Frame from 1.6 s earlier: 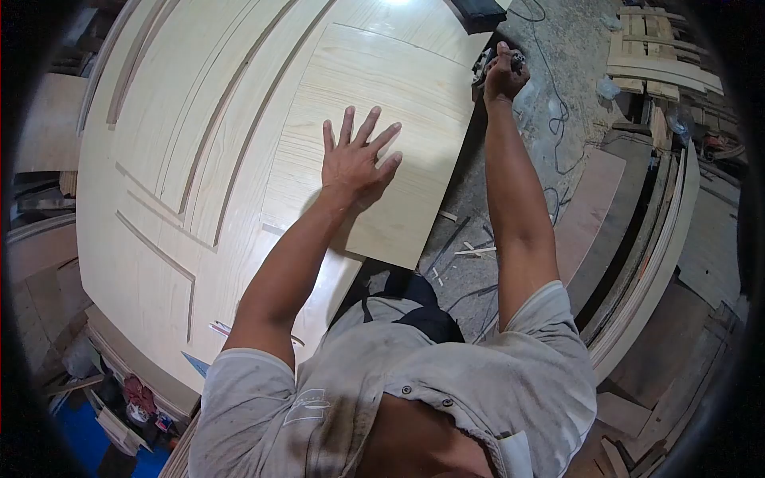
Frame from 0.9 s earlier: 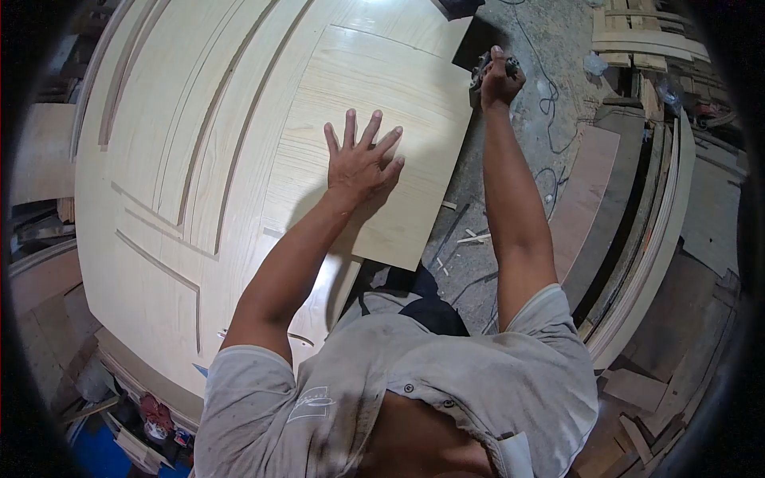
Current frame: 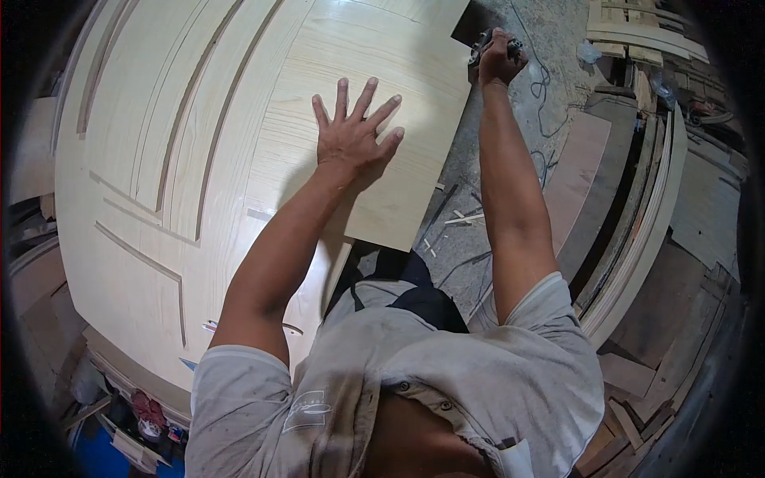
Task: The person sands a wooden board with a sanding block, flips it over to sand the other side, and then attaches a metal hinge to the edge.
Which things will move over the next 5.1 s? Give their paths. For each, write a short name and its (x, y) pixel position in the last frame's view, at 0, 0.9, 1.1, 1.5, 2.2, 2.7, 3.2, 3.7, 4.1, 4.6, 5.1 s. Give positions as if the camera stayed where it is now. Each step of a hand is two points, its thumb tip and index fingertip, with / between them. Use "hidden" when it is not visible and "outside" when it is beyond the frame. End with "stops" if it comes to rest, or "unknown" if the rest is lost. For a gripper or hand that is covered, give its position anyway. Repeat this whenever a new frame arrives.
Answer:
light wood-grain board: (362, 117) (359, 120) (359, 121) (358, 122) (356, 124) (357, 125) (357, 126) (355, 128) stops
metal edge trimmer with handle: (488, 55) (487, 57) (486, 59) (484, 64) (483, 70) (480, 77) (476, 89) (474, 94) (467, 114) (458, 138) (451, 158)
right hand: (500, 29)/(493, 39) (498, 32)/(494, 47) (496, 35)/(493, 49) (496, 39)/(492, 50) (491, 45)/(490, 57) (490, 52)/(486, 65) (485, 66)/(481, 81) (484, 72)/(478, 85) (476, 97)/(470, 113) (464, 120)/(463, 135) (459, 142)/(452, 159)

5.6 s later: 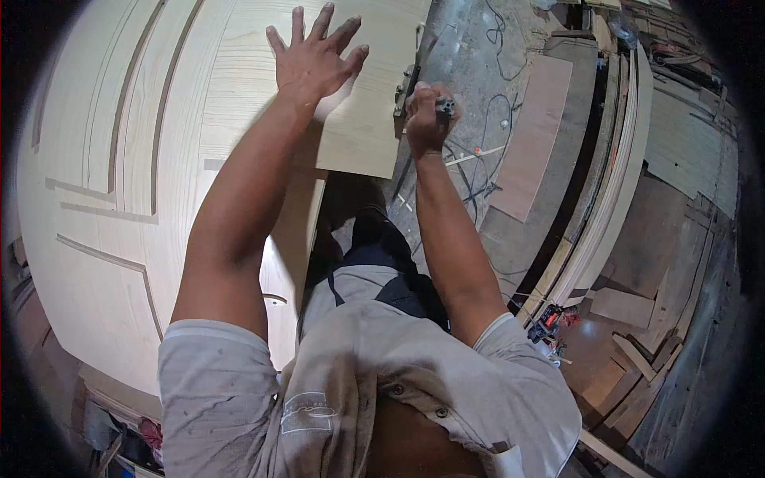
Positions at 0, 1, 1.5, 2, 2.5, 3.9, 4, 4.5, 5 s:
light wood-grain board: (314, 65) (318, 74) (318, 74) hidden hidden (325, 52) stops
metal edge trimmer with handle: (416, 99) (404, 161) (403, 165) (403, 171) (396, 197) (498, 240) (504, 248) (540, 256) (576, 229)
right hand: (417, 85)/(421, 99) (402, 151)/(401, 169) (402, 153)/(402, 173) (399, 165)/(399, 181) (394, 194)/(391, 207) (557, 251)/(544, 268) (564, 258)/(550, 275) (594, 263)/(581, 281) (619, 217)/(608, 232)

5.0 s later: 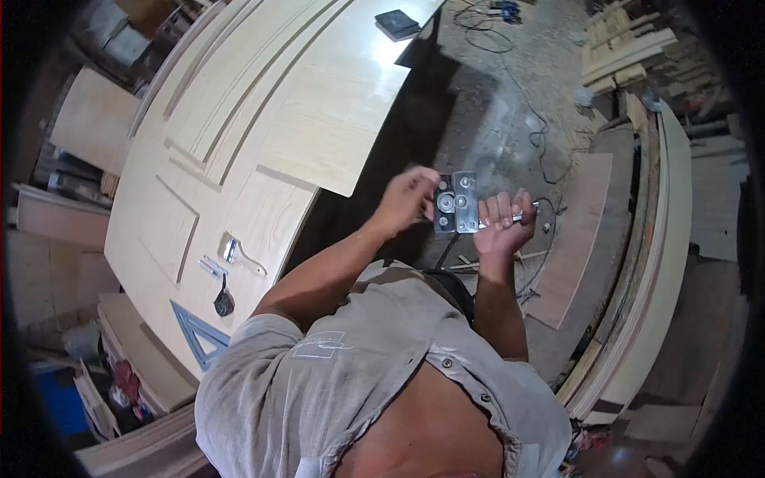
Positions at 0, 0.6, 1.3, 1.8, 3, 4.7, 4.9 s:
light wood-grain board: (335, 123) (339, 125) (336, 128) (350, 151) (341, 133) stops
metal edge trimmer with handle: (461, 204) (413, 182) (393, 174) (434, 149) (421, 89) (402, 60) (401, 64)
left hand: (431, 179)/(433, 182) (278, 153)/(260, 145) (282, 166)/(264, 160) (331, 211)/(315, 214) (335, 137)/(341, 143) (325, 111)/(321, 96) (325, 111)/(321, 96)
right hand: (528, 192)/(520, 213) (392, 167)/(397, 166) (375, 158)/(382, 158) (414, 141)/(415, 140) (403, 79)/(405, 77) (400, 44)/(400, 55) (399, 50)/(399, 60)

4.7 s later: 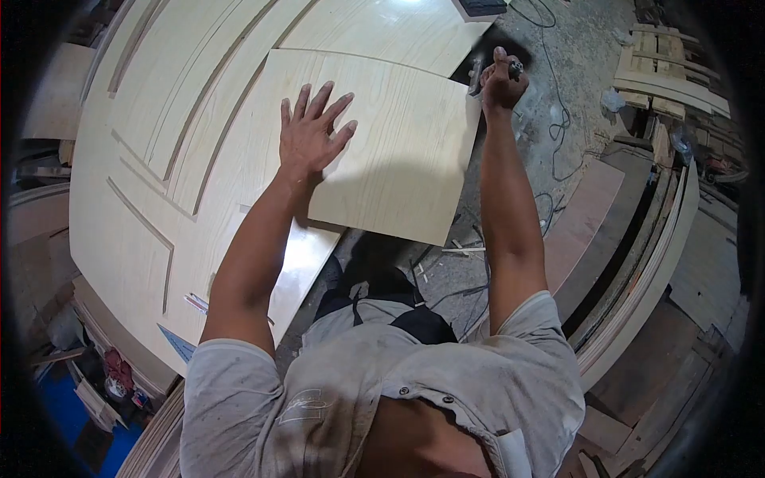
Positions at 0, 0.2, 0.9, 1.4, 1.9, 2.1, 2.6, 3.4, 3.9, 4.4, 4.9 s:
metal edge trimmer with handle: (490, 75) (488, 81) (483, 83) (483, 82) (482, 95) (479, 107) (474, 130) (462, 175) (461, 182) (446, 224) (439, 247)
right hand: (496, 49)/(490, 65) (491, 57)/(486, 73) (489, 64)/(481, 79) (490, 67)/(482, 81) (485, 77)/(480, 92) (485, 90)/(479, 105) (481, 112)/(476, 127) (465, 159)/(461, 174) (466, 168)/(459, 183) (450, 212)/(443, 225) (440, 241)/(437, 253)

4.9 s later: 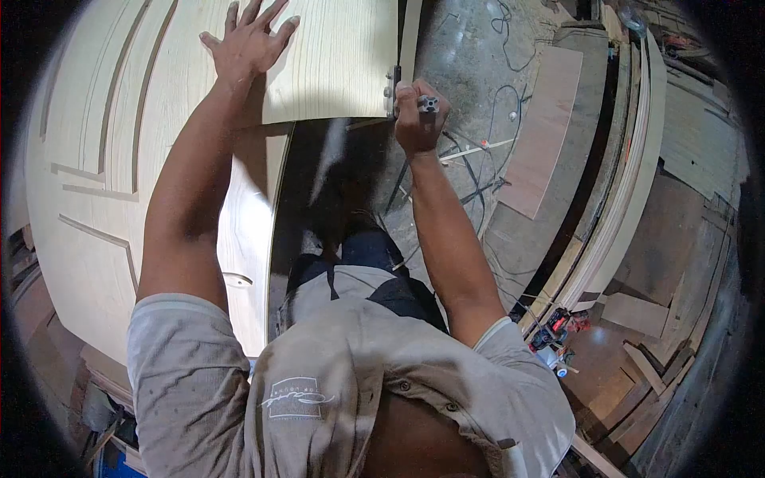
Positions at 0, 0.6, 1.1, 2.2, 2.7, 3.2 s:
metal edge trimmer with handle: (404, 96) (402, 104) (402, 113) (417, 53) (418, 49) (427, 84)
right hand: (402, 86)/(405, 107) (403, 95)/(402, 116) (400, 105)/(401, 125) (391, 46)/(394, 48) (392, 45)/(394, 48) (407, 88)/(406, 84)

